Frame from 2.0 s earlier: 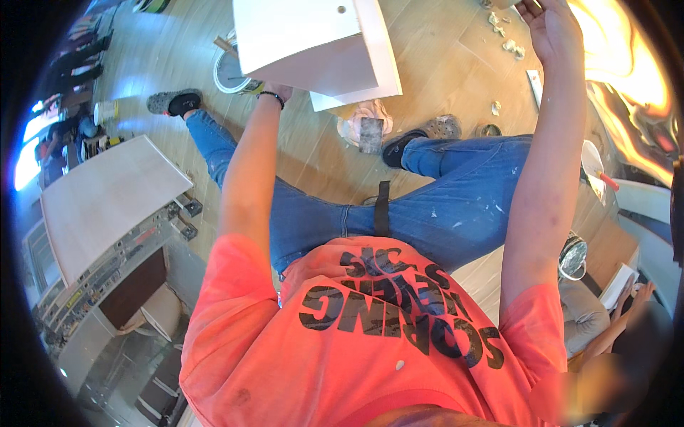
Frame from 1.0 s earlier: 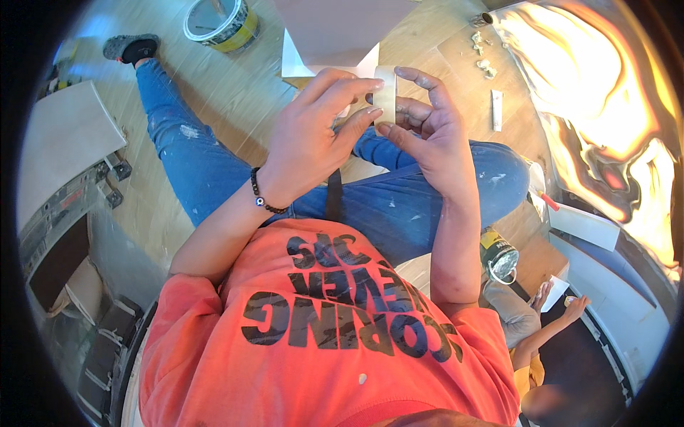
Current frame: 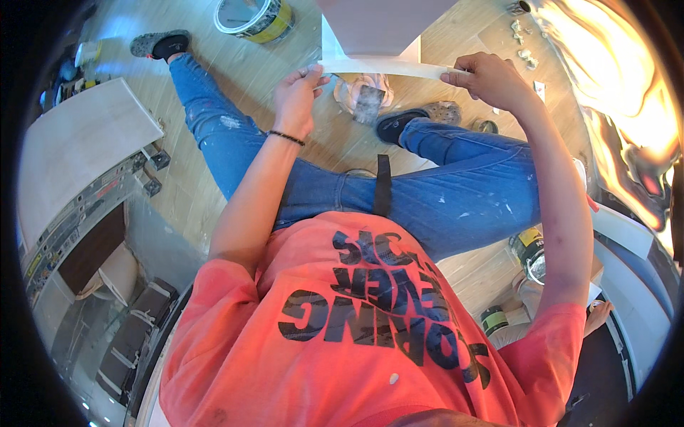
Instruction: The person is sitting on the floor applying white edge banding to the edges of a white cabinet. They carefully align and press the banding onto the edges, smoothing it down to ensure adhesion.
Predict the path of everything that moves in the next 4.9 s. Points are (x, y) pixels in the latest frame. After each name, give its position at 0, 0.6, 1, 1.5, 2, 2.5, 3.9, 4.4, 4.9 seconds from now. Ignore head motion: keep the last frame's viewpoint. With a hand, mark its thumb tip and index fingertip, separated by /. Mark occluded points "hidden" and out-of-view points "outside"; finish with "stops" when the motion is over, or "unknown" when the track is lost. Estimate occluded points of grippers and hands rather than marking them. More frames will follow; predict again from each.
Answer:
roll of masking tape: (460, 75) (441, 63) (435, 66) stops
right hand: (442, 76)/(462, 85) (439, 63)/(437, 58) (429, 65)/(434, 64) (427, 63)/(432, 64) (431, 65)/(435, 65) (426, 62)/(432, 63) stops

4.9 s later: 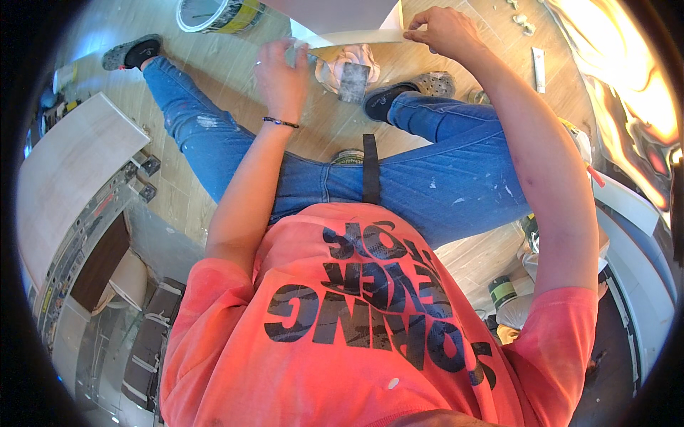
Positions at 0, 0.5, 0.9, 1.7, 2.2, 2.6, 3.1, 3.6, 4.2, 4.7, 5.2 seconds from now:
roll of masking tape: (415, 34) (414, 34) (414, 34) (415, 34) (413, 34) (414, 34) (412, 34) (417, 31) (427, 36) (429, 38) (407, 30)
left hand: (305, 49)/(295, 40) (347, 67)/(353, 42) (355, 71)/(366, 42) (383, 67)/(398, 39) (382, 64)/(392, 34) (361, 68)/(367, 36) (317, 74)/(321, 43) (321, 71)/(323, 44) (304, 37)/(303, 25) outside outside

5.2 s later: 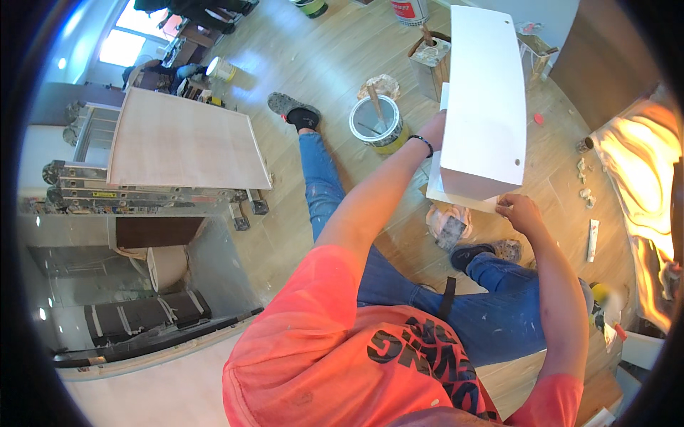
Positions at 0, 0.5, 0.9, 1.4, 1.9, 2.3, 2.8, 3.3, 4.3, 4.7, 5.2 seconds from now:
roll of masking tape: (501, 204) (497, 201) (497, 202) (497, 202) (485, 201) (487, 205) (483, 204) stops
small black blade with taped handle: hidden hidden (439, 212) (439, 192) (426, 185) (454, 217) (463, 212) (471, 205) stops
left hand: (462, 129)/(466, 124) (408, 147)/(411, 136) (427, 214)/(432, 211) (430, 192)/(436, 188) (412, 185)/(416, 184) (447, 217)/(450, 212) (466, 217)/(467, 206) (467, 211)/(463, 206) (473, 206)/(468, 202) stops
right hand: (500, 209)/(505, 207) (493, 209)/(497, 204) (492, 208)/(497, 203) (490, 209)/(496, 203) (478, 208)/(483, 203) (480, 210)/(486, 205) (478, 210)/(481, 206) (477, 204)/(478, 206) stops

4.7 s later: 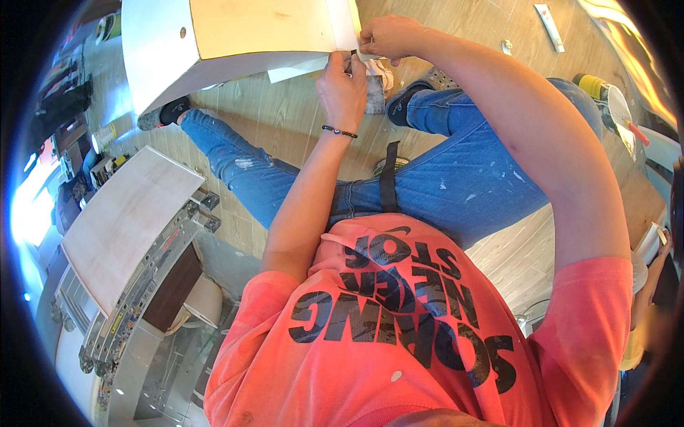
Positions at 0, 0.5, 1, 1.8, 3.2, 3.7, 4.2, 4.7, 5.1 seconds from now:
left hand: (358, 58)/(350, 57) (358, 58)/(351, 58) (360, 58)/(352, 59) (361, 60)/(354, 61) (362, 69)/(354, 71) stops

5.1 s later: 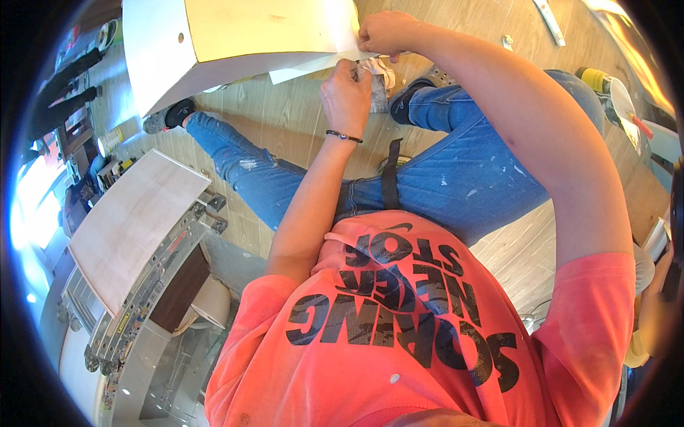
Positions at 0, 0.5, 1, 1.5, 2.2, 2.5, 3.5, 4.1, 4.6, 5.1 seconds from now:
white wooden drawer: (235, 43) (235, 43) (235, 43) (235, 43) (235, 43) (235, 43) (257, 3) outside (238, 7) (227, 2)
roll of masking tape: (369, 50) (367, 46) (370, 46) (371, 45) (384, 41) (379, 31) (387, 7) (385, 6) (381, 12) hidden
small black blade with taped handle: (355, 69) (357, 70) (117, 51) (118, 68) stops
left hand: (365, 68)/(357, 71) (365, 72)/(354, 75) (112, 53)/(106, 48) (361, 84)/(351, 55) (353, 85)/(348, 51) (359, 83)/(351, 49) (301, 64)/(322, 51) (300, 62)/(313, 49) (288, 64)/(296, 56) (272, 67)/(285, 59)
right hand: (365, 47)/(372, 50) (366, 46)/(375, 51) (370, 54)/(374, 52) (370, 57)/(374, 51) (388, 37)/(386, 33) (393, 32)/(388, 30) (392, 10)/(390, 4) (387, 14)/(389, 1) (391, 12)/(392, 8) (377, 10)/(382, 0)

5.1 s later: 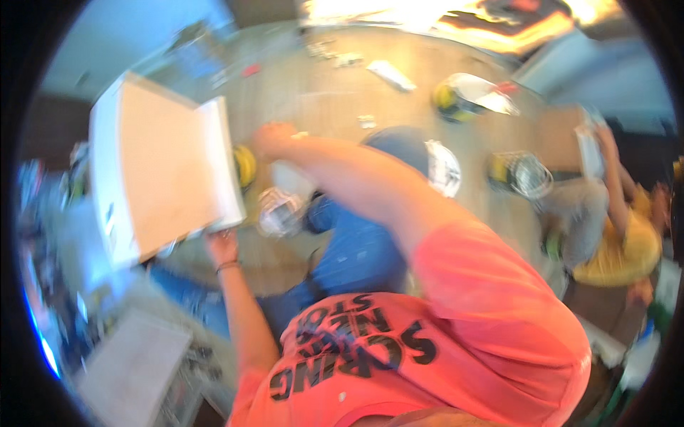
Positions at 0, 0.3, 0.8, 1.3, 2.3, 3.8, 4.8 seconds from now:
white wooden drawer: (160, 171) (154, 169) (159, 167) (176, 174) (220, 136) (186, 170) (186, 170)
roll of masking tape: hidden hidden hidden (280, 128) (319, 116) (262, 105) (259, 185)
left hand: (208, 222)/(215, 213) (209, 213)/(216, 202) (210, 214)/(223, 204) (211, 220)/(226, 213) (208, 210)/(212, 207) (238, 180)/(225, 156) (236, 198)/(234, 195)
right hand: (264, 152)/(266, 141) (253, 148)/(257, 133) (257, 143)/(260, 136) (282, 133)/(284, 119) (293, 102)/(302, 95) (264, 93)/(269, 72) (254, 200)/(255, 174)

